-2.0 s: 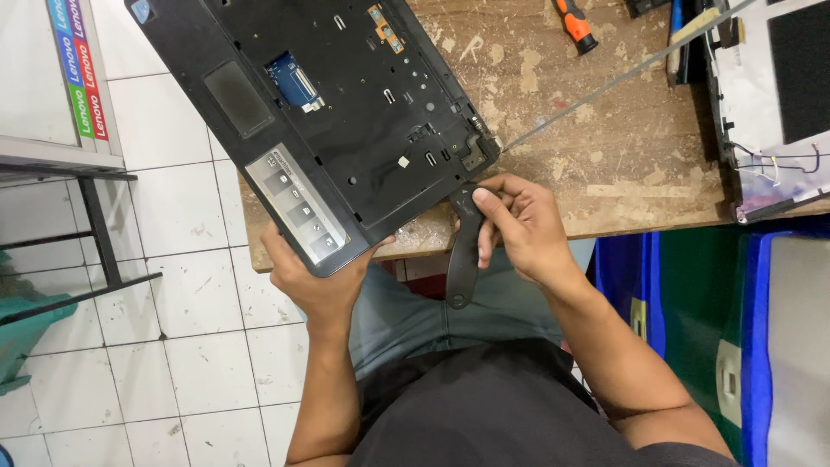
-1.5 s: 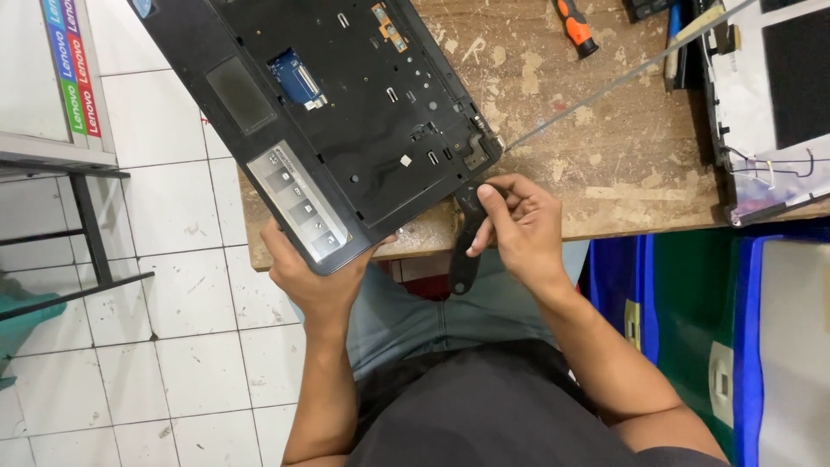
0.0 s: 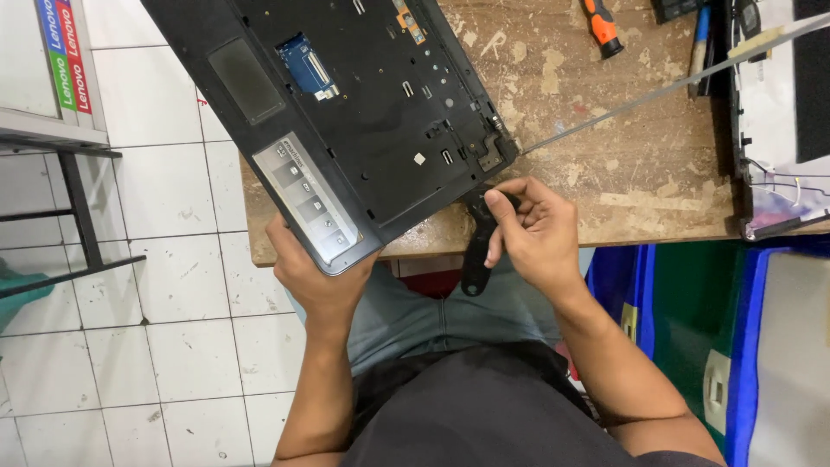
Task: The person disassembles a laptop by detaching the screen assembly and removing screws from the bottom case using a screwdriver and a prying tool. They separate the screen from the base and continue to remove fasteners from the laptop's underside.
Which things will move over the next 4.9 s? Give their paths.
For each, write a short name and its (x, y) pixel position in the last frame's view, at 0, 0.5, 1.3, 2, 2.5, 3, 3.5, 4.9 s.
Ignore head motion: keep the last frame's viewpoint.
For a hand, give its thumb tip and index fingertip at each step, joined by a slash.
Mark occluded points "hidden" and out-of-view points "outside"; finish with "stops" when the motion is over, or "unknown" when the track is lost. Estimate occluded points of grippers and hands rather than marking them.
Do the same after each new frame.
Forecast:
black plastic pry tool: (480, 243) (538, 221) (538, 207) stops
metal hinge with long thin bracket: (655, 95) (646, 107) (635, 102) (635, 89) (648, 93) (650, 93) (660, 93) (660, 103)
left hand: (375, 220)/(295, 210) (369, 217)/(303, 213) (372, 224)/(300, 222) (364, 223)/(297, 221) (377, 213)/(300, 212) (377, 212)/(301, 211) (381, 218)/(298, 208) (358, 283)/(313, 280)
right hand: (491, 195)/(486, 195) (541, 173)/(548, 159) (535, 133)/(548, 130) (495, 183)/(531, 154) (484, 175)/(511, 148) (519, 164)/(601, 120) (534, 145)/(540, 128) (607, 103)/(597, 87)

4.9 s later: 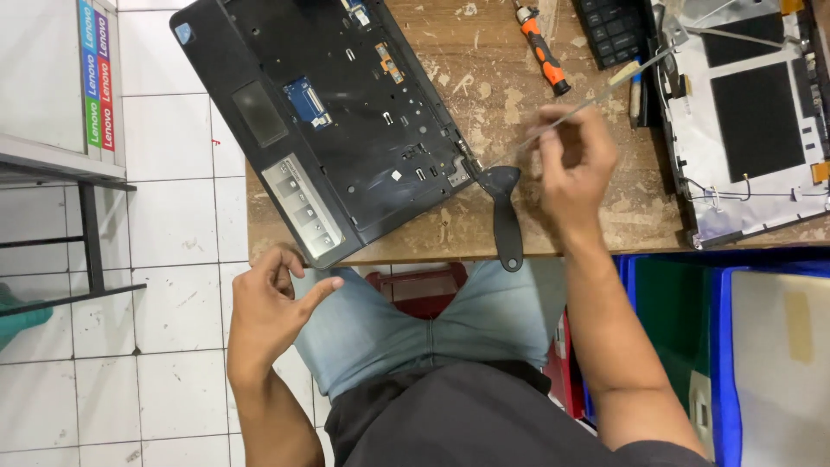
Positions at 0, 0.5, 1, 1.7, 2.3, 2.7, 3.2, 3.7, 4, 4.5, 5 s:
orange and black screwdriver: (542, 52) (567, 58) (557, 201) (484, 164) (484, 161) (479, 162) (463, 168) hidden hidden hidden (465, 157)
left hand: (339, 284)/(299, 280) (352, 298)/(323, 323) (453, 237)/(418, 193) (457, 195)/(441, 175) (453, 194)/(445, 179) (454, 193)/(445, 180) (461, 192)/(441, 173) (458, 172)/(462, 170) (456, 165)/(441, 172) (459, 173)/(453, 176) (481, 179)/(463, 178)
right hand: (551, 127)/(540, 113) (567, 60)/(569, 54) (545, 205)/(576, 184) (478, 162)/(482, 153) (479, 160)/(481, 151) (473, 159)/(474, 151) (448, 172)/(479, 160) (461, 175)/(468, 159) (449, 179)/(469, 161) (462, 176)/(454, 165) (474, 171)/(476, 158)

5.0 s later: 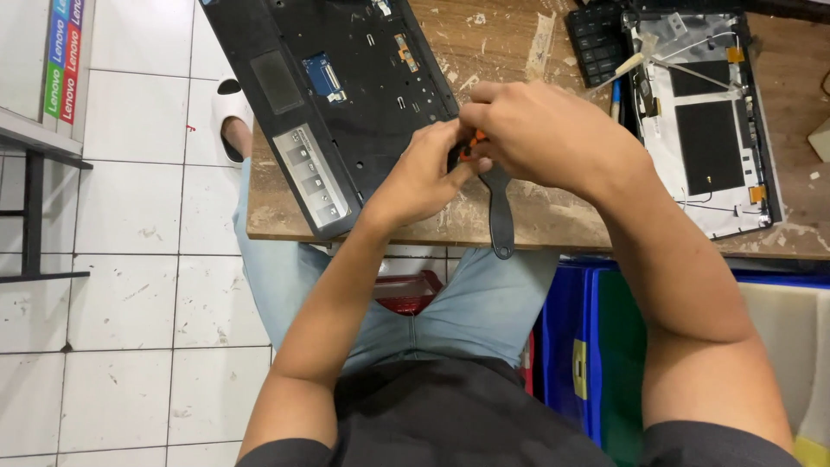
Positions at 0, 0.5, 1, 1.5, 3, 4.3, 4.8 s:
orange and black screwdriver: (475, 140) (464, 152) (460, 148) (488, 135) (532, 199) (566, 159) (556, 148)
metal hinge with long thin bracket: (591, 90) (591, 90) (591, 90) (591, 90) (591, 90) (591, 90) (560, 95)
left hand: (490, 159)/(472, 158) (470, 158)/(449, 151) (466, 149)/(447, 158) (445, 168)/(447, 139) (473, 188)/(478, 186) (375, 222)/(279, 176) (376, 225)/(280, 181)
right hand: (485, 151)/(488, 139) (465, 140)/(505, 139) (457, 139)/(497, 125) (468, 165)/(492, 117) (539, 196)/(549, 193) (560, 157)/(578, 164) (485, 154)/(485, 141)

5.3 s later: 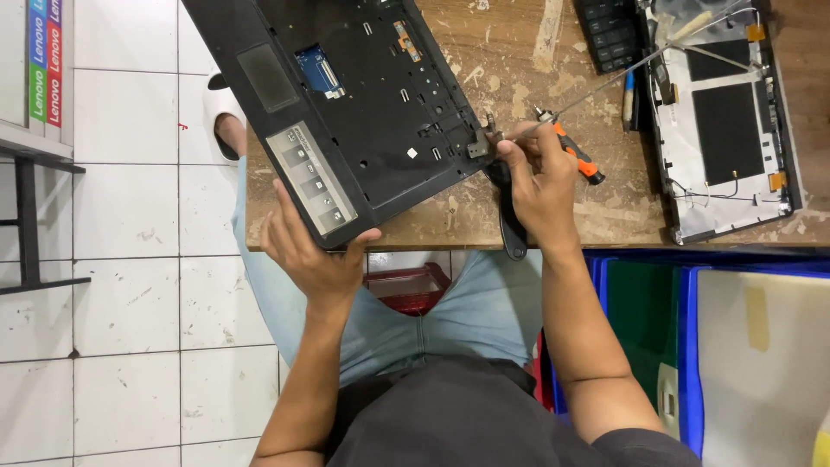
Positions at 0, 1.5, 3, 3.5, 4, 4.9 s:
black laptop base: (337, 88) (339, 85) (352, 82) (380, 81) (379, 77) (432, 106)
orange and black screwdriver: (572, 149) (572, 149) (572, 149) (572, 149) (572, 149) (583, 118)
metal hinge with long thin bracket: (584, 95) (654, 97) outside outside stops
left hand: (390, 234)/(278, 187) (390, 232)/(284, 184) (388, 223)/(287, 185) (424, 226)/(354, 192) outside (260, 84)/(257, 98)
right hand: (507, 138)/(511, 137) (580, 134)/(579, 123) (542, 27)/outside (570, 32)/(569, 5) (552, 80)/(586, 83) (576, 117)/(589, 134)

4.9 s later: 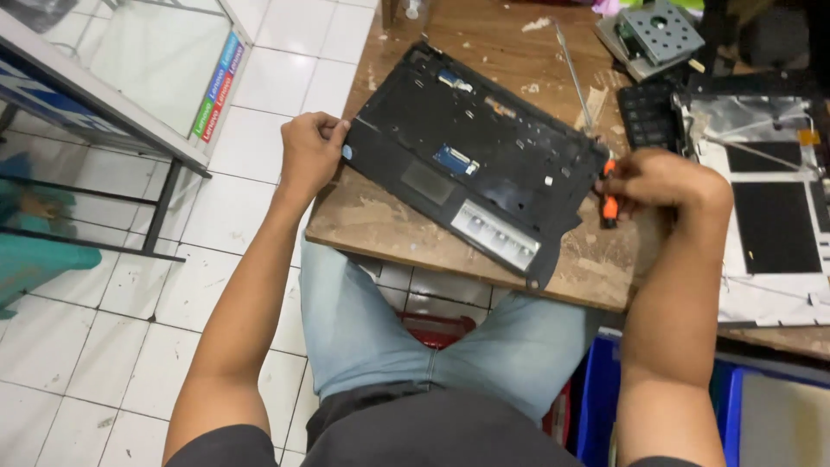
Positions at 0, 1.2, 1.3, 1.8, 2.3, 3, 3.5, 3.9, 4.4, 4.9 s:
black laptop base: (472, 158) (476, 142) (479, 144) (464, 180) (459, 200) (447, 197) (438, 199) (438, 197) (431, 195) (445, 200)
black plastic pry tool: (550, 253) (572, 246) (592, 252) (600, 249) (613, 226) (584, 209) stops
orange and black screwdriver: (608, 189) (599, 273) (625, 271) (636, 259) (670, 237) (406, 120) (371, 118) (368, 117) (357, 143) (353, 144)
left hand: (346, 122)/(342, 132) (418, 31)/(426, 16) (417, 24)/(427, 32) (367, 59)/(379, 85) (336, 109)/(354, 129) (313, 151)/(324, 124) (316, 151)/(324, 128) (322, 150)/(329, 132) (313, 145)/(316, 120) (344, 138)/(340, 141)
right hand: (601, 187)/(613, 205) (558, 273)/(586, 290) (584, 269)/(608, 284) (592, 261)/(611, 269) (636, 224)/(653, 262) (379, 116)/(387, 96) (339, 115)/(341, 101) (334, 116)/(332, 96) (334, 144)/(344, 125) (321, 123)/(337, 105)

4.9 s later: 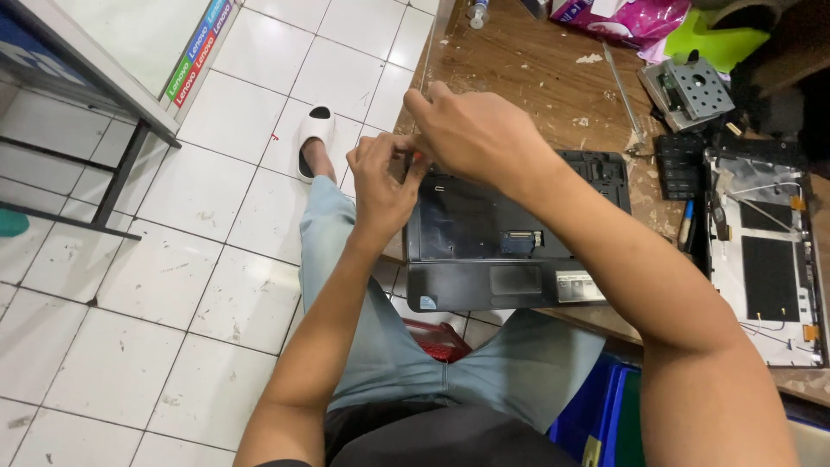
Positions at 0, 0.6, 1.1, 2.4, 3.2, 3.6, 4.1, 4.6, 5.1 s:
orange and black screwdriver: (419, 156) hidden hidden hidden hidden hidden hidden (503, 93) (488, 106)
left hand: (428, 152)/(419, 154) (433, 158)/(418, 146) (429, 148)/(432, 137) (433, 153)/(421, 137) (442, 163)/(427, 135) (433, 154)/(407, 153) (418, 161)/(421, 149) (408, 174)/(402, 120) (442, 178)/(432, 161)
right hand: (413, 135)/(431, 119) (423, 150)/(428, 120) (412, 147)/(430, 112) (429, 147)/(438, 134) (426, 153)/(413, 145) (411, 138)/(453, 132) (417, 144)/(430, 133) (488, 82)/(501, 78) (488, 81)/(489, 89)

